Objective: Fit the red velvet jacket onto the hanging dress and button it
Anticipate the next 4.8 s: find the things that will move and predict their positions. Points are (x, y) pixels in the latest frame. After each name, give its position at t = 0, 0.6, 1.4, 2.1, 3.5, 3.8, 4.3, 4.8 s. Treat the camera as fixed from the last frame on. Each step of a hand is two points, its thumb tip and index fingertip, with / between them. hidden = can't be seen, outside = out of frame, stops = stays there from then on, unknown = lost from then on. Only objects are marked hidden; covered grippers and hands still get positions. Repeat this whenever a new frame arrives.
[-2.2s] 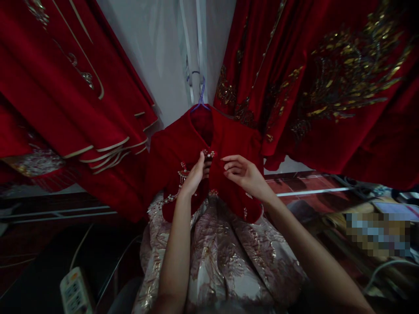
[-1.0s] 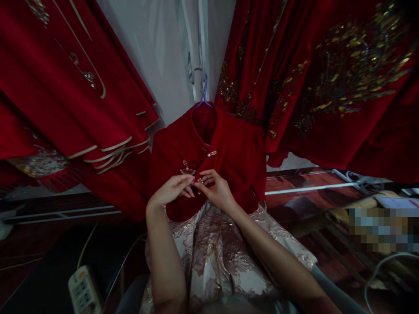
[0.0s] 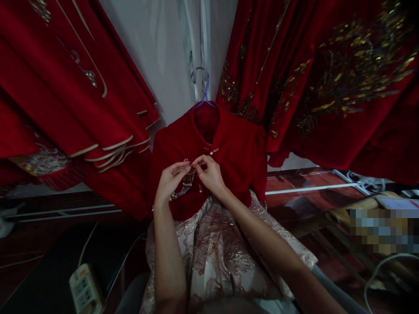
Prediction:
left hand: (190, 168)/(189, 163) (190, 168)/(188, 165) (192, 178)/(192, 177) (203, 196)/(208, 190) (202, 195)/(205, 190) (204, 195)/(205, 192) (203, 187)/(204, 185) (204, 188)/(203, 188)
right hand: (197, 164)/(194, 164) (197, 165)/(193, 166) (206, 174)/(203, 173) (213, 185)/(216, 182) (213, 185)/(214, 183) (214, 189)/(215, 186) (215, 183)/(216, 181) (211, 185)/(212, 183)

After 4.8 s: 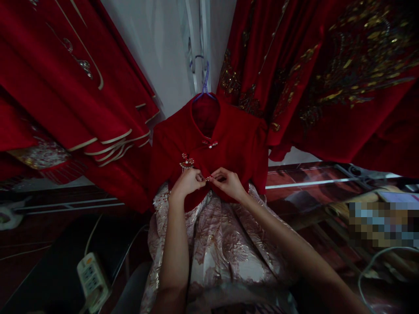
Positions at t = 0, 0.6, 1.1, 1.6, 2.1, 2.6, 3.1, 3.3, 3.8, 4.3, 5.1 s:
left hand: (204, 183)/(203, 182) (205, 183)/(204, 184) (207, 181)/(207, 181) (208, 187)/(203, 182) (207, 183)/(202, 181) (208, 184)/(202, 181) (192, 163)/(193, 164) (188, 162)/(190, 161) (192, 160)/(193, 162) (212, 149)/(211, 143) (208, 139)/(209, 136)
right hand: (210, 179)/(212, 178) (210, 181)/(211, 179) (210, 181)/(213, 178) (220, 172)/(219, 170) (209, 184)/(211, 178) (208, 183)/(208, 179) (216, 180)/(215, 179) (217, 179)/(216, 179) (215, 183)/(214, 182) (227, 189)/(225, 188) (222, 147)/(222, 144)

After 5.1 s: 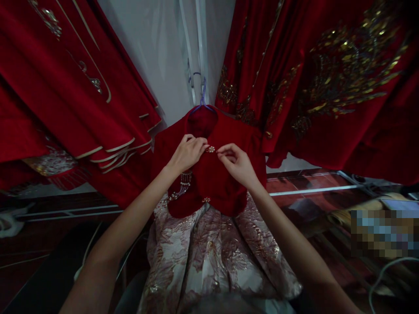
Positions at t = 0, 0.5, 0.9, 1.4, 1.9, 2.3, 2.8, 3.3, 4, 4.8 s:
red velvet jacket: (209, 163) (204, 135) (207, 131) (163, 196) stops
pink brocade dress: (213, 247) (213, 247) (213, 247) (214, 226) (215, 223) (216, 229) (219, 228) (219, 225) (217, 222) (217, 220)
purple wire hanger: (203, 102) (203, 102) (203, 102) (203, 102) (203, 102) (203, 102) (203, 102) (202, 103) (211, 107) (210, 107)
left hand: (205, 148)/(207, 145) (164, 141)/(155, 121) (149, 139)/(151, 137) (161, 146)/(155, 129) (160, 138)/(161, 145) (175, 157)/(175, 162) (227, 157)/(224, 159) (235, 156)/(232, 157) (166, 147)/(165, 147) (169, 137)/(169, 137)
right hand: (218, 155)/(218, 152) (217, 145)/(237, 132) (246, 123)/(253, 130) (253, 127)/(252, 128) (259, 126)/(257, 127) (251, 161)/(251, 164) (266, 149)/(266, 151) (255, 130)/(254, 131) (245, 125)/(251, 130) (243, 127)/(249, 133)

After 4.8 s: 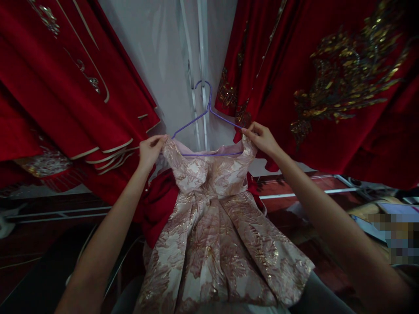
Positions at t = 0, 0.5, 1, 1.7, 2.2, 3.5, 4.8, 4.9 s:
red velvet jacket: (160, 201) (160, 201) (154, 198) (176, 173) (173, 167) (213, 139) (203, 167) (203, 168)
pink brocade dress: (216, 225) (218, 225) (217, 226) (219, 228) (212, 250) stops
left hand: (167, 138)/(168, 138) (159, 162)/(160, 152) (152, 163)/(154, 162) (194, 130)/(190, 131) (179, 129)/(179, 132) (191, 144)/(188, 143) (203, 161)/(206, 158) (205, 162)/(208, 158)
right hand: (243, 129)/(249, 135) (242, 129)/(241, 131) (241, 128)/(240, 131) (236, 127)/(238, 137) unknown

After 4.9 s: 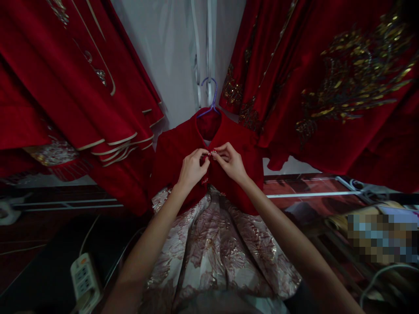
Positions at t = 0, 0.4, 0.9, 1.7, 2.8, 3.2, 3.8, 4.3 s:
left hand: (208, 158)/(211, 154) (210, 158)/(212, 154) (213, 157)/(215, 156) (200, 154)/(210, 156) (191, 165)/(192, 164) (193, 168)/(192, 164) (195, 185)/(196, 179) (193, 187)/(194, 182)
right hand: (214, 154)/(217, 152) (214, 156)/(215, 152) (215, 156)/(213, 147) (225, 174)/(224, 168) (198, 170)/(201, 167) (196, 165)/(197, 161) (213, 181)/(211, 177) (215, 192)/(216, 186)

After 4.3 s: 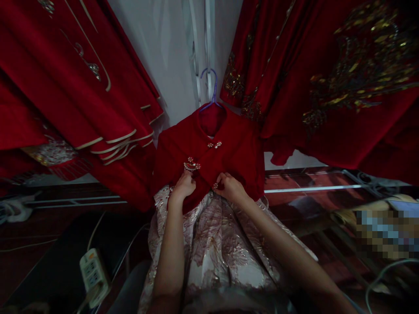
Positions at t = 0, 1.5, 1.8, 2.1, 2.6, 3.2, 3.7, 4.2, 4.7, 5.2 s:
left hand: (194, 184)/(195, 179) (202, 188)/(199, 182) (207, 193)/(201, 185) (205, 190)/(201, 186) (206, 190)/(201, 186) (203, 175)/(199, 170) (190, 163)/(193, 163) (193, 162)/(195, 163) (214, 149)/(212, 138) (218, 147)/(220, 146)
right hand: (217, 189)/(218, 183) (211, 187)/(209, 184) (211, 185)/(212, 180) (209, 189)/(210, 185) (208, 189)/(211, 187) (209, 188)/(214, 186) (209, 191)/(215, 187) (208, 191)/(214, 188) (223, 200)/(223, 193) (226, 197)/(226, 192)

